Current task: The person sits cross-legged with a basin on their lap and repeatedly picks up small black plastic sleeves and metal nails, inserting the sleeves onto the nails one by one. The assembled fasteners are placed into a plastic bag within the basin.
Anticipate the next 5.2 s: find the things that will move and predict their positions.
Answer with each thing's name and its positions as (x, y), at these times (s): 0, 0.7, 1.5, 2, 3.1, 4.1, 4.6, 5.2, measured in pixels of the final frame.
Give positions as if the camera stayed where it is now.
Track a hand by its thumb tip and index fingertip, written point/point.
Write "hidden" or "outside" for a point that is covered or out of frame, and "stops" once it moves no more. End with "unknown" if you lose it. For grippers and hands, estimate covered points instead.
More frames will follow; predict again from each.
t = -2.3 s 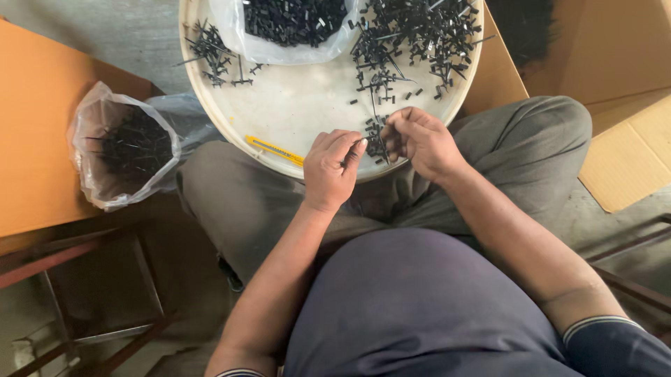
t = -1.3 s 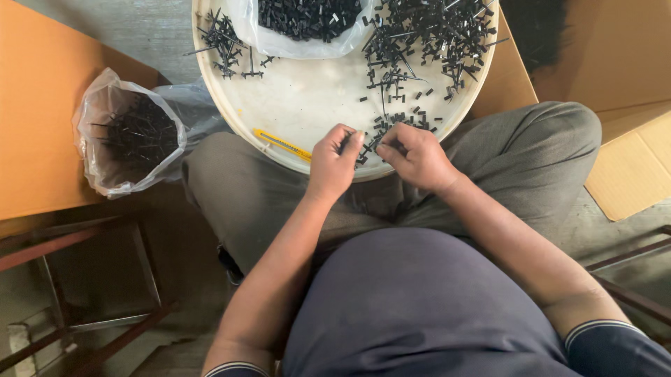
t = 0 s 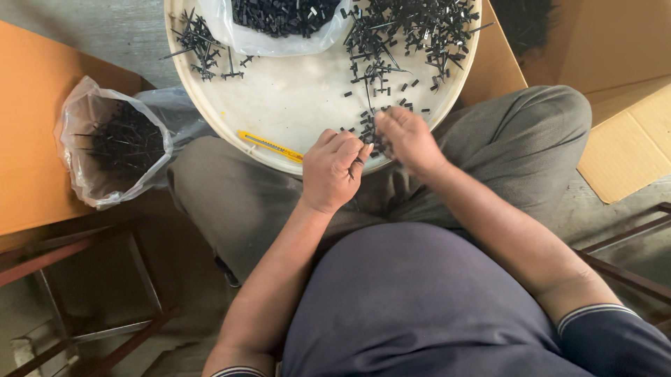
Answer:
black plastic sprue: (359, 159) (316, 143) hidden hidden hidden hidden hidden hidden
black plastic sprue: hidden (372, 121) (372, 132) (366, 141) (350, 148) (336, 144) (357, 141) (326, 146)
left hand: (369, 145)/(357, 152) (320, 120)/(321, 133) (364, 147)/(360, 130) (365, 141)/(363, 143) (348, 134)/(351, 144) (350, 131)/(345, 145) (365, 139)/(353, 145) (326, 127)/(326, 139)
right hand: (380, 116)/(381, 130) (365, 154)/(374, 151) (385, 127)/(388, 123) (381, 136)/(382, 136) (366, 157)/(380, 152) (381, 127)/(377, 126) (395, 117)/(393, 125) (368, 162)/(376, 157)

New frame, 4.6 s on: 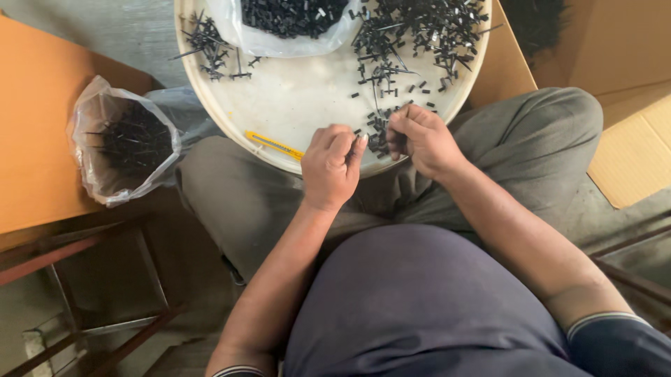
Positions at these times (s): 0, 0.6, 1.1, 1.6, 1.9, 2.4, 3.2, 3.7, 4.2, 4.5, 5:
black plastic sprue: (358, 139) (327, 144) (321, 156) (334, 151) (311, 149) (167, 62) hidden hidden hidden hidden hidden
black plastic sprue: hidden hidden hidden hidden hidden (380, 88) (394, 123) (390, 121) (380, 118) (377, 114) (377, 132)
left hand: (366, 137)/(353, 143) (327, 125)/(327, 137) (319, 134)/(319, 135) (327, 120)/(333, 119) (309, 123)/(308, 120) (157, 39)/(158, 46) outside (167, 12)/outside (386, 136)/(377, 131) (377, 135)/(374, 129) (372, 137)/(368, 135)
right hand: (397, 114)/(394, 123) (369, 160)/(377, 155) (387, 104)/(386, 86) (384, 101)/(383, 93) (390, 94)/(381, 83) (376, 97)/(384, 92) (392, 128)/(396, 119) (385, 129)/(390, 118) (388, 112)/(392, 105) (373, 99)/(369, 89) (396, 148)/(395, 117)

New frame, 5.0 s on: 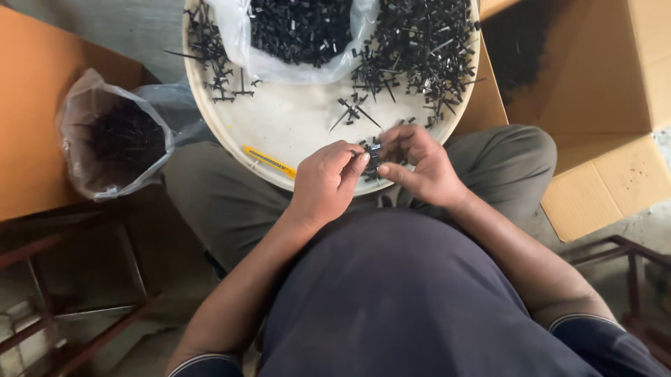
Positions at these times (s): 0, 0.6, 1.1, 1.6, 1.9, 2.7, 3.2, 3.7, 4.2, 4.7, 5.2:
black plastic sprue: (371, 153) (376, 157) (363, 152) (360, 148) (373, 158) (364, 162) (326, 157) (331, 167) hidden hidden hidden
black plastic sprue: (359, 109) (359, 109) (359, 109) (359, 109) (359, 109) (359, 109) (359, 109) (363, 112) (361, 136) (351, 123) (364, 146)
left hand: (366, 158)/(362, 155) (374, 163)/(373, 155) (360, 145)/(352, 147) (358, 143)/(348, 152) (377, 158)/(364, 162) (362, 163)/(353, 167) (326, 142)/(325, 146) (326, 135)/(330, 159) (354, 151)/(364, 130) (344, 125)/(347, 119) (370, 148)/(368, 142)
right hand: (387, 169)/(388, 140) (390, 124)/(387, 139) (372, 157)/(381, 155) (378, 157)/(371, 148) (374, 148)/(383, 154) (364, 172)/(371, 177) (405, 133)/(400, 129) (386, 132)/(392, 129) (377, 147)/(388, 148) (399, 122)/(389, 130) (378, 129)/(384, 142)

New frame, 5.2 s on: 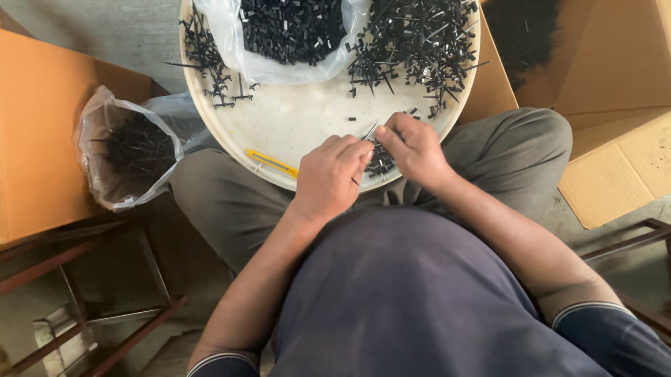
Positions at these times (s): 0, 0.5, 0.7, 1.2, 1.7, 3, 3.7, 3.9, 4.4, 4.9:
black plastic sprue: (365, 150) (362, 163) (358, 154) (347, 145) (363, 147) (305, 148) hidden hidden hidden hidden
black plastic sprue: (368, 136) (368, 136) (368, 136) (368, 136) (368, 136) (368, 136) (363, 149) (360, 147) (370, 148) (368, 150)
left hand: (370, 153)/(368, 147) (368, 159)/(366, 155) (362, 154)/(360, 150) (350, 137)/(353, 150) (361, 144)/(359, 149) (305, 124)/(313, 129) (366, 154)/(360, 149) (361, 147)/(357, 147) stops
right hand: (378, 130)/(386, 142) (384, 131)/(395, 140) (400, 129)/(398, 135) (376, 161)/(384, 158) (377, 147)/(375, 145) (398, 133)/(401, 134) (375, 167)/(383, 164) (374, 170)/(375, 162) (381, 151)/(389, 147) (392, 139)/(387, 148)

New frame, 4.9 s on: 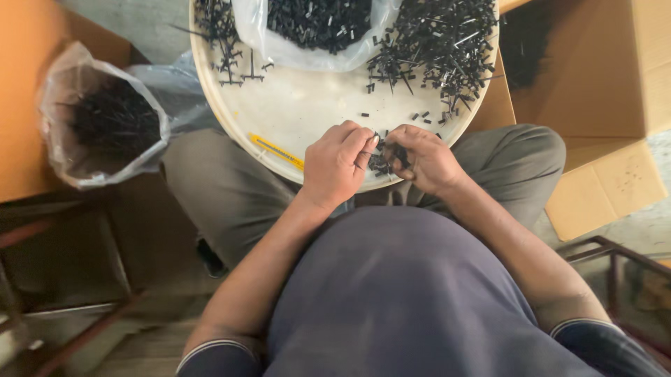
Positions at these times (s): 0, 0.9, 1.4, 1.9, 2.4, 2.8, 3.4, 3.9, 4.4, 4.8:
black plastic sprue: (379, 142) (345, 145) (381, 153) (374, 152) (316, 131) (317, 136) hidden hidden hidden hidden
bunch of black plastic sprues: (391, 73) (391, 73) (391, 73) (391, 73) (391, 73) (370, 71) (389, 101) (400, 101) stops
left hand: (375, 139)/(370, 136) (370, 131)/(360, 140) (391, 151)/(381, 153) (378, 155)/(367, 156) (303, 109)/(311, 106) (313, 105)/(320, 106) (370, 139)/(364, 120) (405, 130)/(402, 121) (410, 130)/(406, 123) (411, 143)/(405, 136)
right hand: (401, 134)/(393, 143) (399, 144)/(391, 140) (385, 128)/(387, 142) (368, 155)/(370, 163) (384, 155)/(383, 145) (361, 88)/(360, 71) (400, 124)/(413, 99) (394, 141)/(402, 135) (416, 142)/(424, 114) (406, 140)/(406, 133)

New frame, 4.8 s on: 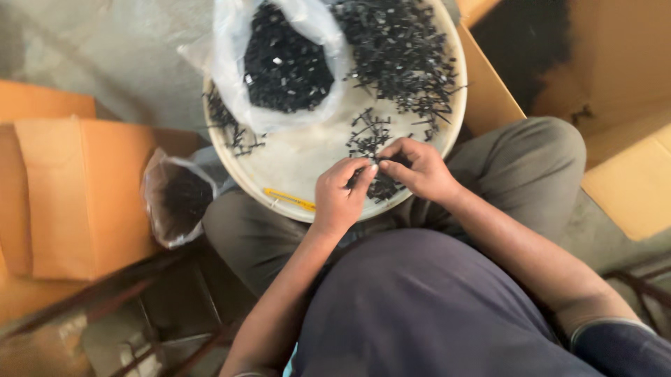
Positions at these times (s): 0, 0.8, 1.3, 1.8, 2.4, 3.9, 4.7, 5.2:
left hand: (374, 167)/(368, 161) (358, 165)/(351, 162) (338, 156)/(345, 171) (358, 166)/(352, 173) (360, 169)/(351, 175) (362, 166)/(362, 154) (353, 178)/(352, 170) (350, 173)/(347, 168)
right hand: (381, 163)/(382, 156) (385, 162)/(381, 166) (396, 150)/(396, 152) (374, 167)/(381, 163) (374, 167)/(378, 175) (385, 152)/(389, 146) (373, 169)/(378, 165) (394, 151)/(389, 162)

